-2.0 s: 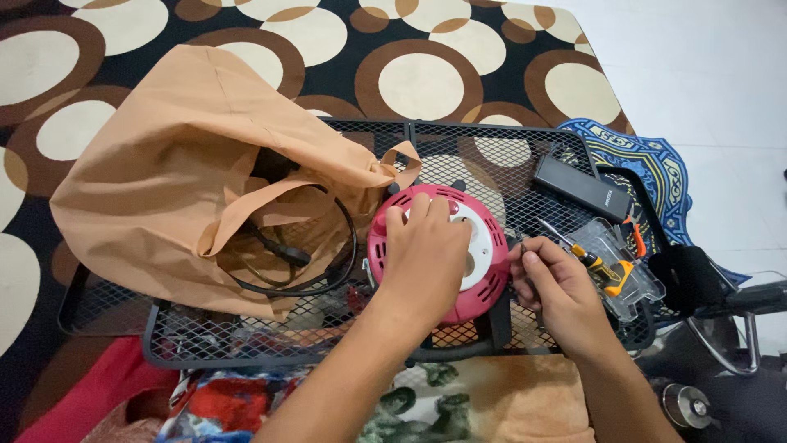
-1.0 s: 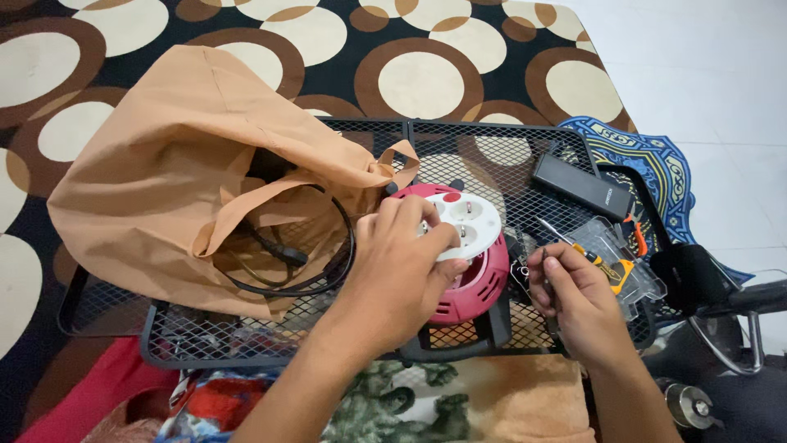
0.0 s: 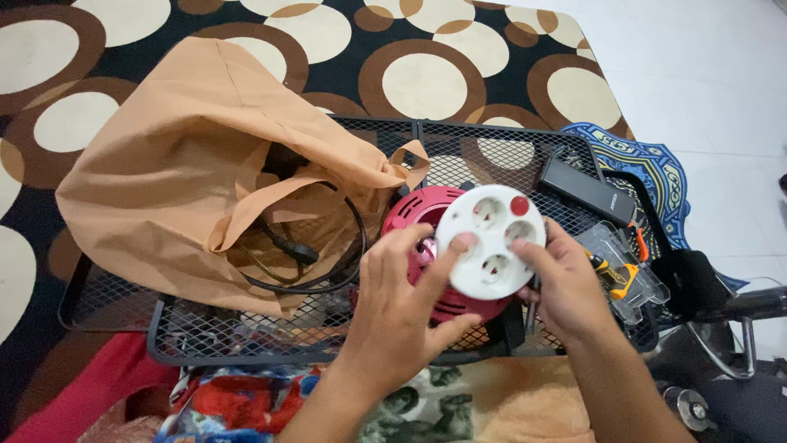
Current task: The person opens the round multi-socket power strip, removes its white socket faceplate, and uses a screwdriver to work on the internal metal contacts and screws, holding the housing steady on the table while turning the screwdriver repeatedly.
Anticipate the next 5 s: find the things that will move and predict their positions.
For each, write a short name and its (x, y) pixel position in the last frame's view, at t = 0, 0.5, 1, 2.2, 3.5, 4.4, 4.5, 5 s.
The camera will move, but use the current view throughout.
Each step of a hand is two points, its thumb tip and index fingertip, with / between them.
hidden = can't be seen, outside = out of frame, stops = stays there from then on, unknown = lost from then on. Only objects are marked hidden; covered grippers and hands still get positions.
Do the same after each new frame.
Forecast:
white round socket faceplate: (489, 241) (509, 205) (489, 241) (445, 189) (462, 251) (483, 244) (485, 244) (501, 234)
slim silver screwdriver: (531, 310) (536, 286) (537, 288) (545, 231) hidden (524, 296) (523, 295) (526, 284)
left hand: (472, 321)/(457, 239) (462, 297)/(428, 210) (468, 284)/(420, 187) (428, 212)/(424, 182) (436, 288)/(454, 252) (495, 295)/(505, 270) (492, 292)/(514, 257) (448, 276)/(436, 228)
right hand: (516, 242)/(511, 227) (538, 207)/(519, 206) (517, 230)/(507, 217) (504, 232)/(529, 233) (514, 271)/(530, 263) (510, 259)/(515, 256) (498, 270)/(519, 258) (506, 288)/(520, 247)

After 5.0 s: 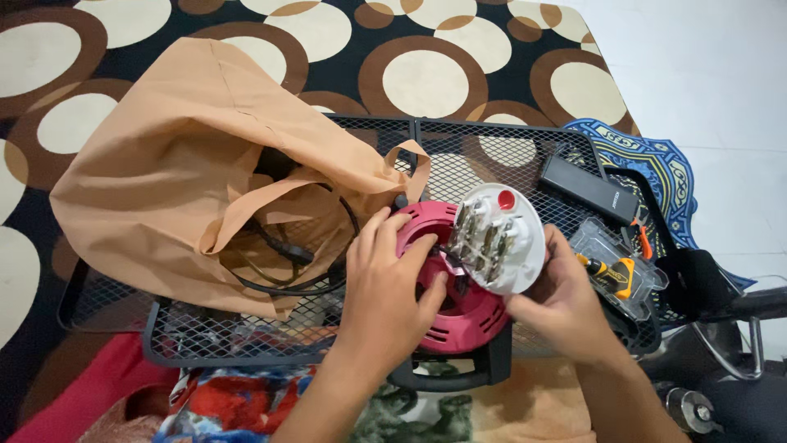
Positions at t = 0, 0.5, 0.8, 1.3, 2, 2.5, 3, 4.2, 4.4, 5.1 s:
white round socket faceplate: (498, 239) (495, 205) (467, 206) (456, 194) (446, 206) (445, 212) (447, 207) (446, 226) (446, 225) (429, 213)
pink cable reel housing: (446, 278) (450, 281) (450, 281) (448, 285) (448, 285) (461, 294) (453, 295) (437, 289) stops
slim silver screwdriver: (525, 290) (528, 279) (525, 253) (502, 253) (500, 253) (526, 298) (540, 301) hidden hidden (552, 348)
left hand: (442, 282)/(430, 234) (441, 261)/(427, 253) (439, 271)/(424, 271) (425, 230)/(411, 182) (413, 193)/(409, 171) (413, 202)/(412, 190) (411, 212)/(408, 184) (406, 218)/(409, 206) (407, 218)/(409, 206) (444, 227)/(400, 192)
right hand: (504, 294)/(518, 251) (517, 245)/(512, 184) (507, 233)/(492, 187) (483, 227)/(470, 181) (480, 226)/(500, 208) (520, 254)/(539, 245) (513, 307)/(525, 293) (511, 410)/(525, 402) (504, 414)/(516, 406) (538, 345)/(543, 334)

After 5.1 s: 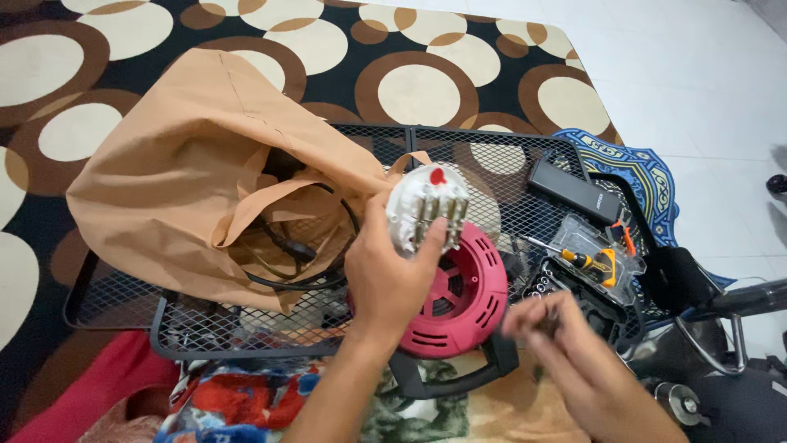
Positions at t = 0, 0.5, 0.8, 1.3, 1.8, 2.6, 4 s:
white round socket faceplate: (428, 209) (408, 198) (416, 190) (452, 187) (435, 202) (441, 218) (420, 210)
slim silver screwdriver: (545, 338) (502, 285) (497, 276) (498, 272) (542, 254) (567, 221) (528, 238)
left hand: (442, 222)/(401, 191) (425, 207)/(380, 182) (435, 214)/(385, 172) (464, 215)/(425, 153) (444, 219)/(417, 166) (446, 227)/(405, 185) (438, 228)/(389, 188)
right hand: (532, 336)/(536, 325) (512, 241)/(496, 252) (500, 237)/(489, 246) (493, 251)/(472, 230) (554, 260)/(542, 214) (569, 231)/(545, 228) (505, 232)/(517, 224)

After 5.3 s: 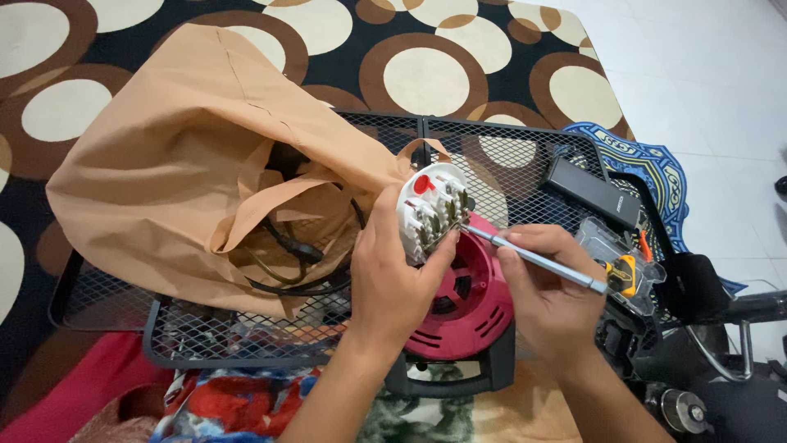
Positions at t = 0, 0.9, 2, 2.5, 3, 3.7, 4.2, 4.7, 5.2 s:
slim silver screwdriver: (536, 258) (533, 280) (653, 292) (649, 332) (620, 329) (631, 288) (723, 325) (680, 320) (661, 310)
yellow and black T-handle driver: (617, 272) (617, 272) (612, 294) (606, 324) (608, 320) (607, 298) (617, 298) (617, 298) (612, 292)
black socket set case with clear lid: (615, 300) (615, 300) (593, 293) (599, 295) (593, 292) (586, 277) (593, 279) (593, 277) (584, 273)
right hand: (506, 251)/(512, 237) (555, 277)/(514, 271) (619, 315)/(645, 311) (598, 343)/(637, 340) (580, 337)/(611, 339) (598, 320)/(619, 320) (679, 339)/(687, 344) (621, 340)/(647, 332) (632, 333)/(638, 325)

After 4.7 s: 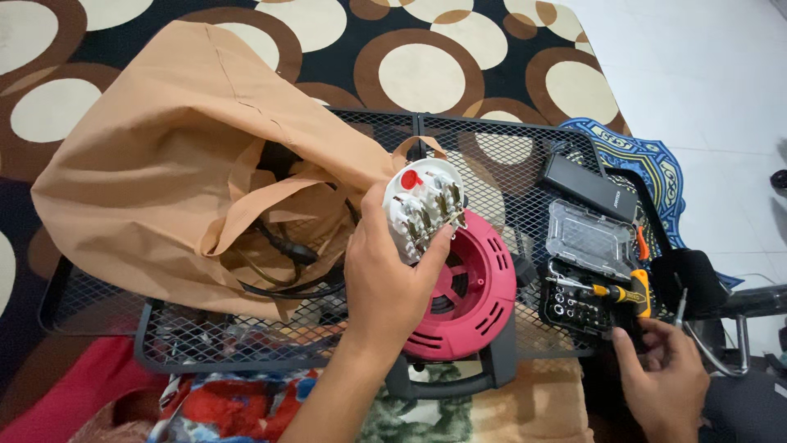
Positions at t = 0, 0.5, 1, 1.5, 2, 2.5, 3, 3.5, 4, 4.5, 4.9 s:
slim silver screwdriver: (679, 315) (660, 305) (644, 258) (646, 230) (528, 239) (511, 248) (509, 252) (502, 253) (505, 253) stops
yellow and black T-handle driver: (617, 293) (611, 288) (604, 267) (603, 249) stops
black socket set case with clear lid: (592, 273) (583, 269) (570, 275) (572, 263) stops
left hand: (449, 230)/(397, 181) (445, 229)/(392, 180) (443, 228)/(387, 178) (445, 229)/(390, 180) (447, 229)/(395, 178) (448, 231)/(399, 177) (454, 233)/(404, 183) (459, 228)/(418, 201) stops
right hand: (621, 335)/(646, 327) (631, 328)/(637, 320) (632, 286)/(629, 270) (649, 254)/(643, 247) (528, 251)/(529, 227) (505, 254)/(502, 229) (502, 258)/(501, 236) (508, 252)/(507, 250) (504, 262)/(507, 242) stops

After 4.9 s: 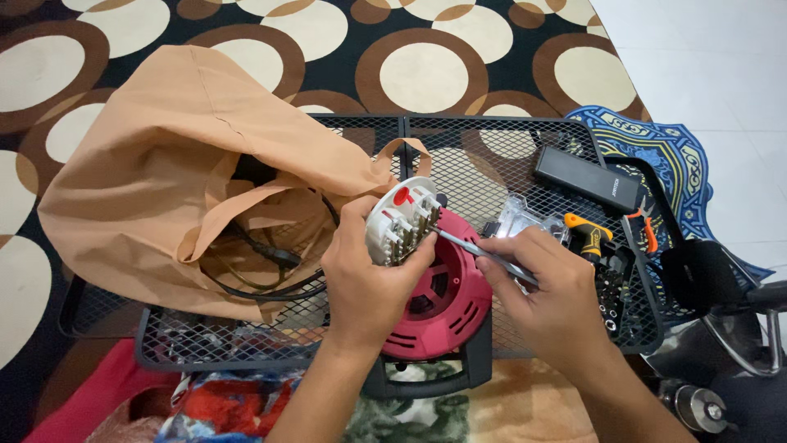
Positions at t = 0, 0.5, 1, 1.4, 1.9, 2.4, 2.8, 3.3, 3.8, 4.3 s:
slim silver screwdriver: (486, 256) (488, 261) (483, 264) (480, 266) (480, 267) (477, 270) (469, 273) (479, 275) (486, 272) (499, 268)
right hand: (484, 264)/(484, 243) (487, 268)/(488, 251) (484, 272)/(480, 253) (481, 271)/(476, 256) (480, 273)/(475, 257) (478, 277)/(474, 258) (469, 287)/(466, 264) (481, 287)/(481, 264) (484, 278)/(483, 259) (505, 275)/(503, 261)

